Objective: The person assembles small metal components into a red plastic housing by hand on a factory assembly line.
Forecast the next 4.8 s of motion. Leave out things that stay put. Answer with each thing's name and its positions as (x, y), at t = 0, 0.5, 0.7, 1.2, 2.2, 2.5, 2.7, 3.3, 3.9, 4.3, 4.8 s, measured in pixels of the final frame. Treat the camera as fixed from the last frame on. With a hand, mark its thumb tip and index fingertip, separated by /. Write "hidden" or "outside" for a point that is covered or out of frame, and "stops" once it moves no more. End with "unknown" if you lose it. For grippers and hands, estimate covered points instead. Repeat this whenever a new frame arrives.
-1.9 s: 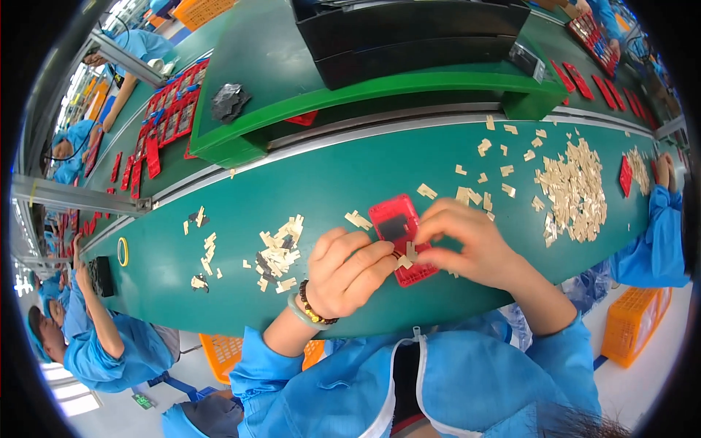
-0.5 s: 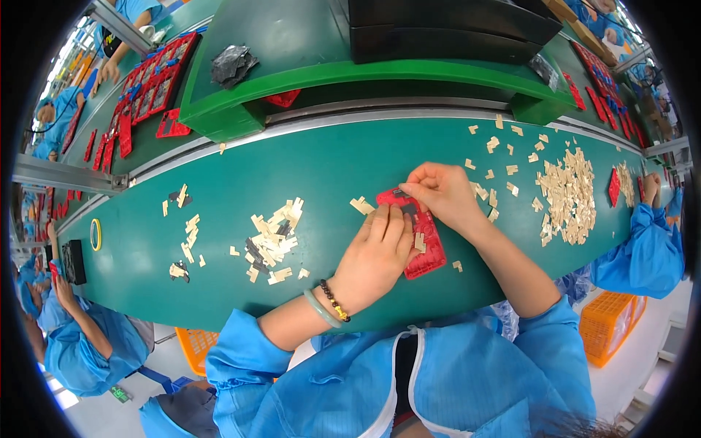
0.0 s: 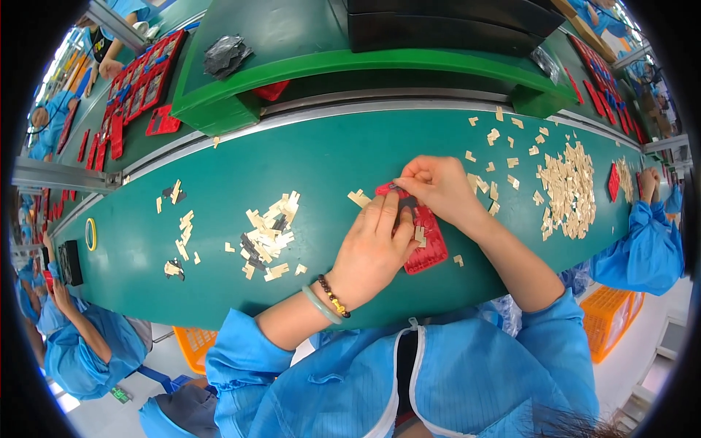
red plastic housing: (413, 228) (413, 224) (414, 224) (408, 224) (424, 231) (404, 163) (352, 88) hidden hidden hidden hidden
red plastic housing: hidden hidden hidden hidden hidden hidden hidden (396, 126) (399, 195) stops
small black adhesive strip: hidden hidden hidden hidden hidden hidden hidden hidden (313, 199) (363, 205) (424, 244)
left hand: (410, 241)/(407, 209) (405, 236)/(407, 202) (408, 216)/(408, 183) (407, 206)/(403, 175) (414, 236)/(405, 206) (406, 226)/(416, 203) (355, 127)/(354, 117) (295, 219)/(286, 204) (304, 203)/(304, 196) (357, 224)/(353, 213) (413, 284)/(415, 276)
right hand: (398, 179)/(403, 182) (423, 194)/(421, 181) (425, 255)/(425, 236) (415, 241)/(414, 223) (529, 162)/(522, 155) (486, 124)/(475, 113) (442, 85)/(439, 73) (425, 169)/(414, 156) (358, 214)/(352, 198) (372, 210)/(371, 196) (434, 236)/(429, 231)

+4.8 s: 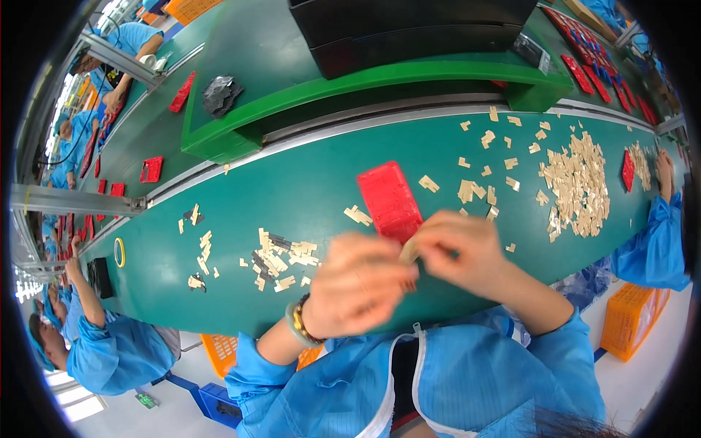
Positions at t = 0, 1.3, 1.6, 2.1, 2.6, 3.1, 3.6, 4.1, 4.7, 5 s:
red plastic housing: (391, 205) (391, 205) (397, 212) (398, 212) (397, 209) (394, 215) (361, 97) hidden hidden hidden
red plastic housing: hidden hidden hidden hidden hidden hidden hidden (422, 127) (392, 209) (392, 209)
small black adhesive strip: (410, 254) (379, 167) (384, 176) (379, 178) (387, 173) hidden hidden hidden hidden hidden
small black adhesive strip: hidden hidden hidden hidden hidden hidden (369, 213) (367, 196) (399, 221) (393, 225)
left hand: (399, 293)/(398, 285) (373, 217)/(373, 188) (392, 230)/(387, 198) (391, 226)/(386, 195) (386, 214)/(385, 191) (389, 190)/(387, 171) (358, 217)/(365, 202) (355, 200)/(350, 190) (397, 229)/(390, 222) (394, 236)/(396, 232)
right hand: (423, 246)/(416, 242) (387, 168)/(389, 163) (390, 171)/(393, 174) (387, 175)/(390, 177) (407, 185)/(403, 172) (411, 259)/(405, 241) (383, 103)/(381, 89) (437, 167)/(425, 142) (411, 223)/(408, 212) (410, 224)/(411, 215)

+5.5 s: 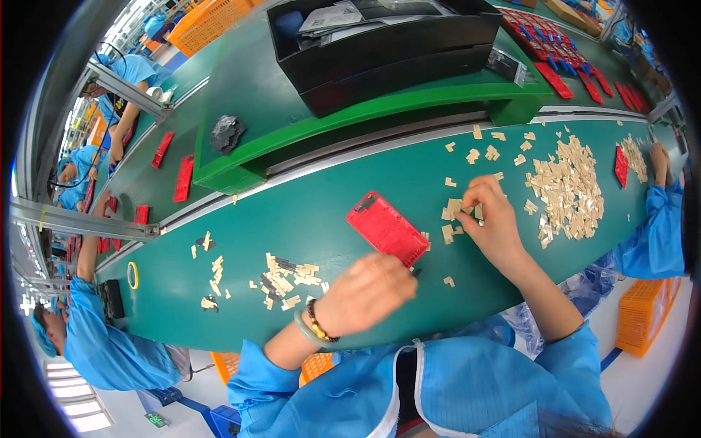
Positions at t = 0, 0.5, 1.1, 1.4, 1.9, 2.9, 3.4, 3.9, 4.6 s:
red plastic housing: (388, 229) (388, 229) (391, 234) (400, 232) (392, 220) (397, 245) (395, 222) hidden hidden
red plastic housing: hidden hidden hidden hidden hidden hidden hidden (427, 136) (418, 265)
small black adhesive strip: (415, 272) (401, 267) (410, 220) hidden hidden (401, 243) hidden hidden (400, 229)
left hand: (399, 297)/(410, 286) (391, 281)/(396, 268) (371, 237)/(369, 203) (378, 255)/(394, 237) (372, 237)/(384, 217) (392, 256)/(389, 247) (399, 268)/(394, 237) (337, 156)/(332, 127) (418, 288)/(409, 256)
right hand: (454, 218)/(457, 207) (406, 280)/(415, 267) (419, 222)/(416, 217) (441, 125)/(438, 113) (437, 115)/(434, 105) (424, 262)/(400, 240) (433, 128)/(433, 119) (446, 159)/(425, 138) (404, 225)/(406, 226)

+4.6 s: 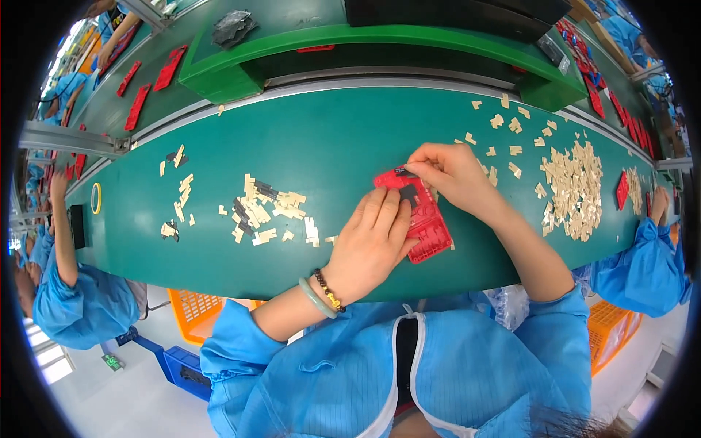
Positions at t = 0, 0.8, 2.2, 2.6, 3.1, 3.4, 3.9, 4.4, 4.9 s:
red plastic housing: (415, 215) (416, 216) (426, 211) (433, 213) hidden hidden hidden hidden hidden
red plastic housing: hidden hidden hidden hidden hidden (488, 59) (418, 210) (410, 199) (410, 199)
small black adhesive strip: hidden hidden hidden hidden hidden hidden (308, 172) (408, 191) (414, 207)
left hand: (410, 240)/(408, 202) (406, 231)/(407, 201) (415, 188)/(411, 163) (417, 185)/(413, 176) (273, 198)/(272, 163) (295, 206)/(292, 196) (301, 179)/(298, 175) (398, 205)/(399, 200) (414, 255)/(426, 243)
right hand: (410, 166)/(409, 168) (399, 173)/(403, 169) (438, 252)/(432, 224) (444, 246)/(438, 228) (409, 34)/(414, 14) (491, 75)/(491, 63) (433, 244)/(417, 247) (428, 195)/(427, 182) (470, 178)/(479, 171)

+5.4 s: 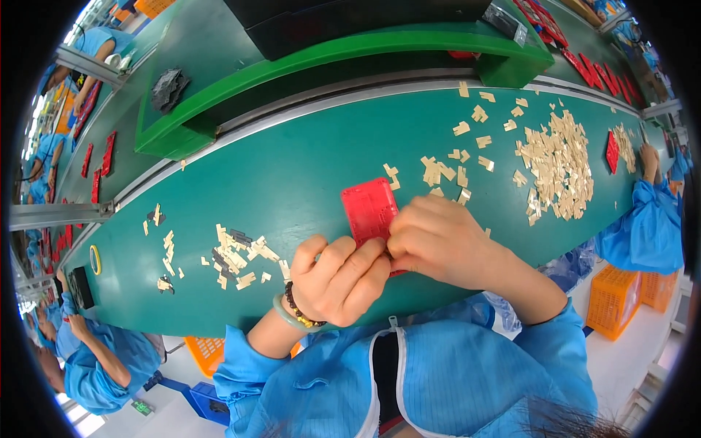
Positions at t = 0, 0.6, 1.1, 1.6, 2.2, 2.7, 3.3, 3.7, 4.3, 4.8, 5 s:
red plastic housing: (375, 223) (375, 223) (388, 231) (388, 231) (386, 231) (389, 225) (400, 159) hidden hidden hidden hidden
red plastic housing: hidden hidden hidden hidden hidden hidden hidden hidden (390, 216) (370, 238) (370, 238)
small black adhesive strip: (388, 253) (342, 172) (378, 191) (375, 192) (380, 190) hidden hidden hidden hidden hidden hidden
small black adhesive strip: hidden hidden hidden hidden hidden hidden hidden hidden (205, 219) (270, 223) (286, 227)
left hand: (372, 265)/(380, 250) (309, 204)/(303, 155) (388, 252)/(380, 222) (387, 252)/(380, 223) (378, 244)/(375, 216) (379, 203)/(376, 181) (219, 222)/(202, 197) (173, 261)/(162, 246) (200, 229)/(195, 230) (269, 224)/(265, 216) (290, 238)/(291, 230)
right hand: (393, 262)/(404, 254) (365, 193)/(365, 185) (387, 187)/(393, 190) (385, 188)/(390, 191) (394, 198)/(399, 181) (401, 279)/(392, 260) (421, 213)/(412, 202) (403, 58)/(400, 47) (404, 276)/(392, 272) (278, 218)/(271, 211) (302, 231)/(288, 222)

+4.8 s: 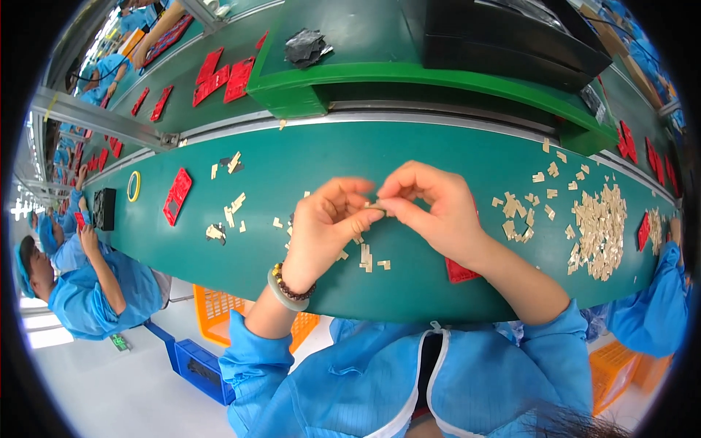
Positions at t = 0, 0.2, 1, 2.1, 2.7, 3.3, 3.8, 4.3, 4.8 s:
small black adhesive strip: (375, 206) (396, 214) (464, 246) (456, 202) (450, 206) hidden hidden hidden (462, 199)
left hand: (373, 207)/(368, 199) (392, 225)/(393, 218) (450, 256)/(463, 241) (459, 263)/(459, 230) (457, 261)/(457, 230) (454, 239)/(460, 204) (464, 226)/(457, 210) (463, 198)/(459, 190) (451, 193)/(459, 188)
right hand: (386, 204)/(384, 196) (412, 221)/(409, 208) (463, 261)/(476, 246) (459, 195)/(461, 198) (455, 203)/(459, 202) (465, 227)/(471, 210) (477, 278)/(476, 262) (470, 282)/(468, 266) (468, 280)/(467, 263)

